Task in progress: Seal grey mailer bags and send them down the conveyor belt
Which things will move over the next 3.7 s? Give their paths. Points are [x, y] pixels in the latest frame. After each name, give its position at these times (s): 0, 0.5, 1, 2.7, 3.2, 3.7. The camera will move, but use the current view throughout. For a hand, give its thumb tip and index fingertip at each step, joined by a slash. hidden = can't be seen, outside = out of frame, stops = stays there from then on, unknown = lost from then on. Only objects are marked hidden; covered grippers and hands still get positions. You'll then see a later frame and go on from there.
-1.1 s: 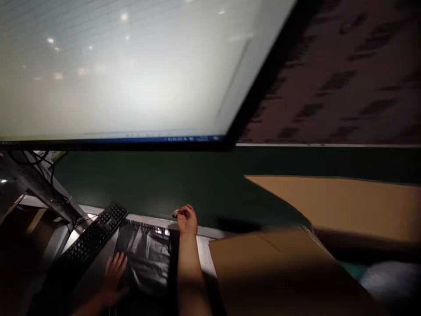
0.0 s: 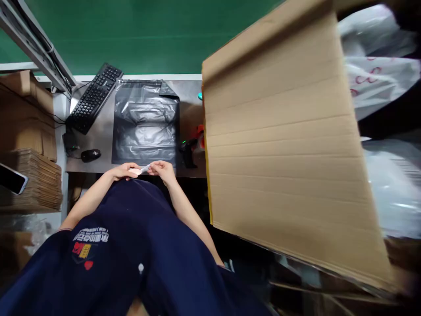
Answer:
thin white plastic strip: [143, 169] [143, 164] [141, 164] [146, 165] [145, 165] [129, 158]
left hand: [139, 178]/[141, 171] [113, 164]/[113, 161] [105, 162]/[105, 160] [106, 163]/[107, 161] [106, 163]/[107, 161] [105, 178]/[106, 175]

